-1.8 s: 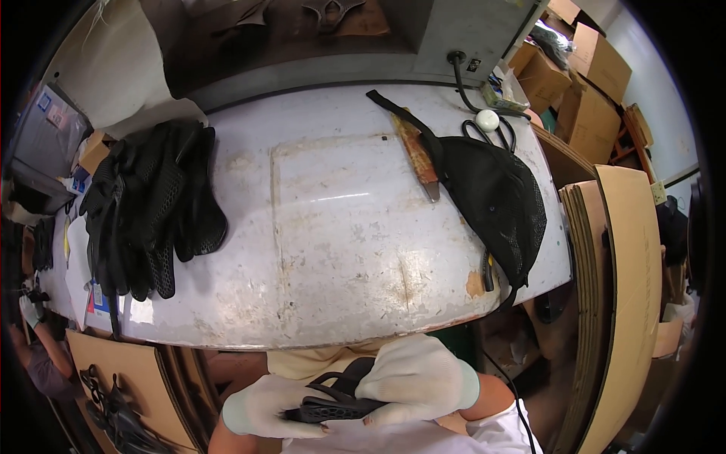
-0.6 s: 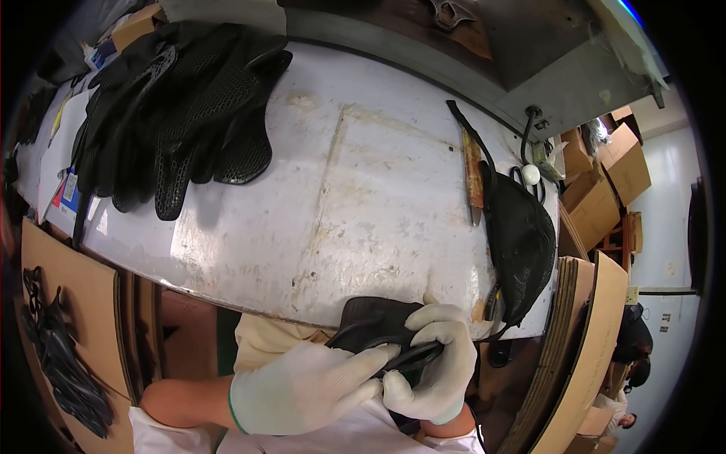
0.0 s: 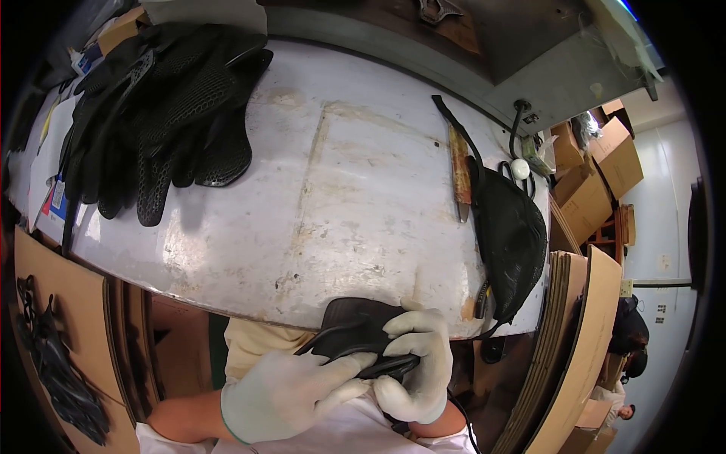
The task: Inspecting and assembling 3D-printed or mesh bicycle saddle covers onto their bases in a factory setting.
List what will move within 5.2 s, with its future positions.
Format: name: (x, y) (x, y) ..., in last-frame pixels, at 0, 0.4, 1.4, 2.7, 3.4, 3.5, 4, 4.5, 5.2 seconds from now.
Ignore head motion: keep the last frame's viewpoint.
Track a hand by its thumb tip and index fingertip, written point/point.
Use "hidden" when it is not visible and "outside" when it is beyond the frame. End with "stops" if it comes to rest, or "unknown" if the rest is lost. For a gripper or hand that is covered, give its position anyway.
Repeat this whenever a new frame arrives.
assembled black mesh bicycle saddle: (361, 338) (360, 340) (356, 334) (357, 332) (291, 335) (283, 338) (276, 341) (271, 345) (268, 344)
left hand: (361, 395)/(366, 360) (360, 398)/(362, 365) (364, 394)/(361, 361) (356, 385)/(353, 352) (271, 399)/(210, 275) (303, 383)/(223, 279) (283, 371)/(232, 287) (303, 392)/(228, 294) (294, 378)/(236, 295)
right hand: (374, 374)/(393, 351) (368, 381)/(388, 361) (384, 379)/(385, 357) (357, 377)/(380, 340) (344, 373)/(371, 351) (336, 380)/(360, 358) (324, 387)/(355, 365) (326, 393)/(342, 378) (319, 392)/(343, 373)

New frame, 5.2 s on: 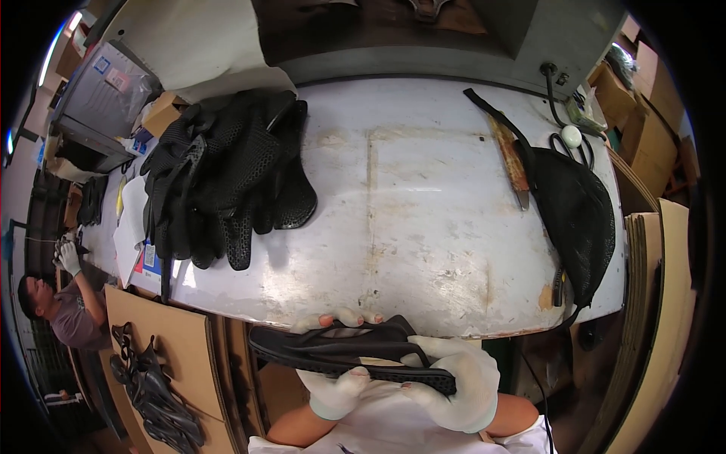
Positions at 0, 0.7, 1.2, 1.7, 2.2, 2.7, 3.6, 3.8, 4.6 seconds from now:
assembled black mesh bicycle saddle: (349, 352) (374, 316) (418, 372) (427, 388) (424, 389) (425, 368) (432, 363) (434, 366) (432, 370)
left hand: (370, 379)/(321, 313) (342, 339)/(352, 312) (409, 383)/(404, 358) (420, 396)/(414, 377) (399, 384)/(387, 370) (402, 374)/(394, 352) (422, 377)/(414, 340) (427, 380)/(419, 340) (431, 384)/(416, 346)
right hand: (396, 392)/(420, 374) (407, 353)/(416, 315) (431, 376)/(433, 355) (435, 393)/(440, 378) (455, 408)/(429, 375) (466, 352)/(437, 347) (450, 361)/(447, 324) (450, 364)/(449, 324) (446, 365)/(453, 343)

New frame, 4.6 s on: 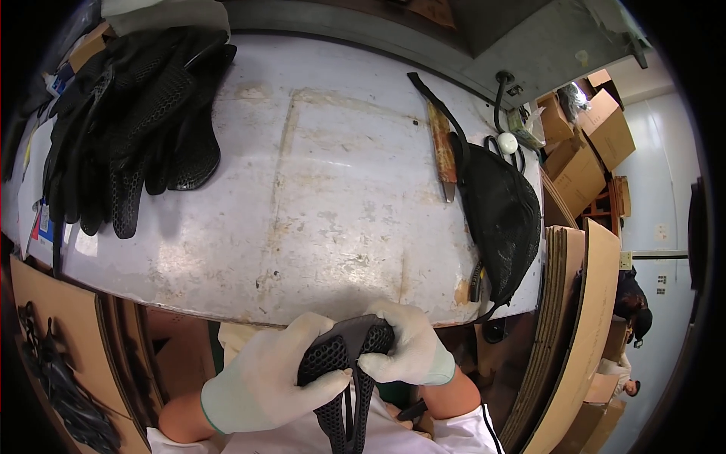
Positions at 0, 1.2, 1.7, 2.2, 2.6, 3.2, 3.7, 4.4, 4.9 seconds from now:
assembled black mesh bicycle saddle: (346, 365) (348, 363) (359, 358) (405, 347) (410, 317) (287, 302) (359, 332) (339, 329) (631, 269)
left hand: (349, 383)/(328, 339) (341, 359)/(320, 336) (336, 348)/(318, 323) (298, 361)/(297, 337) (308, 407)/(338, 365) (137, 379)/(177, 294) (247, 335)/(242, 284) (240, 328)/(242, 298) (238, 204)/(255, 180)
right hand: (361, 360)/(366, 335) (351, 376)/(356, 326) (363, 365)/(355, 326) (405, 298)/(349, 302) (412, 277)/(372, 304) (364, 364)/(362, 339) (386, 357)/(384, 338) (372, 379)/(380, 369) (549, 338)/(526, 335)

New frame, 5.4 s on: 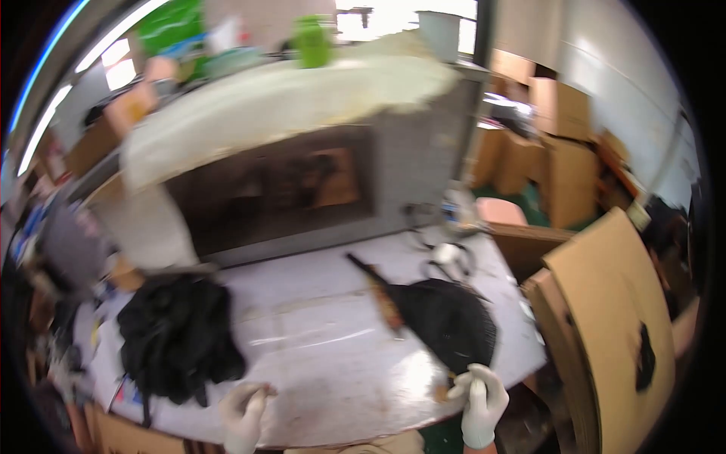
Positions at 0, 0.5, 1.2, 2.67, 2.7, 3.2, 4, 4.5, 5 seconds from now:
black honeycomb saddle cover: hidden (215, 351) (320, 358) (298, 367) stops
black plastic saddle base: (245, 192) (245, 192) (245, 192) (245, 192) (245, 192) (245, 192) (278, 243) (290, 333) (369, 378)
black plastic saddle base: hidden outside outside outside outside outside outside outside (251, 294)
left hand: (262, 392)/(266, 388) (210, 365)/(191, 344) (318, 386)/(316, 363) (292, 426)/(261, 403) (295, 429)/(266, 405) (282, 418)/(256, 398) (229, 437)/(220, 429) outside (223, 323)/(239, 318)
right hand: (476, 381)/(472, 370) (354, 411)/(353, 396) (372, 381)/(372, 363) (289, 214)/(283, 219) (278, 213)/(272, 217) (249, 220)/(247, 218) (308, 246)/(311, 231) (345, 347)/(341, 331) (412, 408)/(408, 398)

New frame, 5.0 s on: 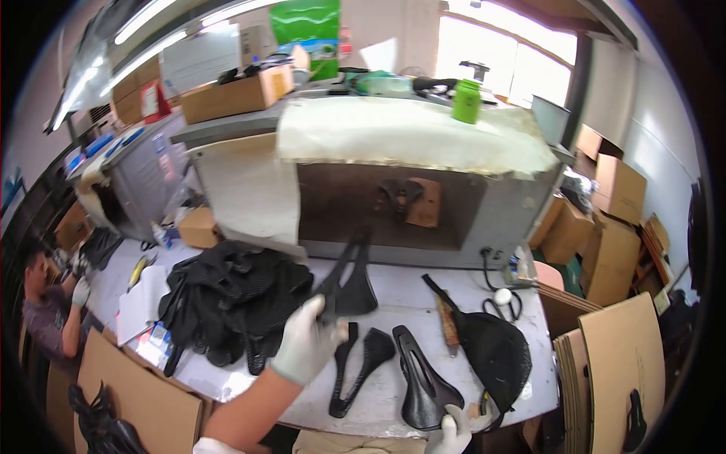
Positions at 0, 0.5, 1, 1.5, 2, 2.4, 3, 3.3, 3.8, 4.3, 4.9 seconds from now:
black honeycomb saddle cover: (358, 363) (358, 363) (352, 368) (353, 390) (382, 405) (381, 406) (382, 409) (381, 411) (378, 424) (377, 427) (381, 430)
black plastic saddle base: (422, 384) (433, 397) (417, 401) (383, 403) (390, 391) (386, 388) (386, 389) (385, 391) (382, 416) stops
black plastic saddle base: (349, 281) (347, 202) (347, 202) (347, 202) (347, 202) (347, 202) (347, 202) (347, 202) hidden hidden hidden
left hand: (321, 300)/(336, 300) (338, 315)/(345, 311) (326, 384)/(339, 377) (336, 408)/(347, 384) (371, 410)/(376, 377) (369, 408)/(374, 376) (370, 417)/(375, 388) (370, 424)/(373, 391) (374, 419)/(370, 387) (371, 408)/(378, 378) (375, 404)/(383, 376)
right hand: (446, 420)/(446, 410) (436, 439)/(432, 434) (415, 453)/(410, 450) outside/(401, 436) (400, 412)/(406, 383) (395, 414)/(402, 386) (389, 424)/(398, 394) (383, 425)/(398, 393) (387, 422)/(395, 395) (389, 435)/(394, 403) outside/(397, 450)

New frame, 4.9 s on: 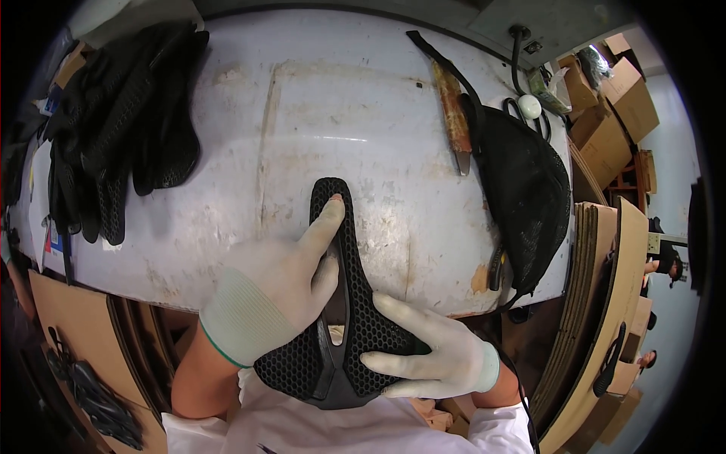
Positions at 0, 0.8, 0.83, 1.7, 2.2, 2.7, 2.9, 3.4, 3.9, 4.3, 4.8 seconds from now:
black honeycomb saddle cover: (337, 309) (340, 306) (340, 305) (321, 300) (322, 300) (321, 299) (323, 298) (321, 298) (317, 308) (312, 347) (319, 384)
black plastic saddle base: (336, 325) (333, 329) (332, 327) (323, 314) (326, 313) (324, 313) (324, 312) (323, 309) (319, 318) (316, 356) (321, 392)
left hand: (322, 260)/(335, 201) (324, 262)/(338, 209) (324, 263)/(338, 211) (292, 397)/(297, 333) (289, 402)/(296, 342) (300, 387)/(306, 341) (284, 362)/(300, 344) (296, 367)/(310, 350) (311, 262)/(311, 233) (306, 336)/(292, 274) (315, 399)/(300, 317)
right hand: (389, 396)/(367, 363) (370, 377)/(348, 358) (372, 375)/(349, 357) (368, 363)/(350, 345) (367, 363)/(351, 346) (366, 368)/(346, 348) (366, 371)/(346, 349) (367, 369)/(344, 348) (364, 371)/(342, 359) (368, 405)/(344, 397) (369, 407)/(356, 359)

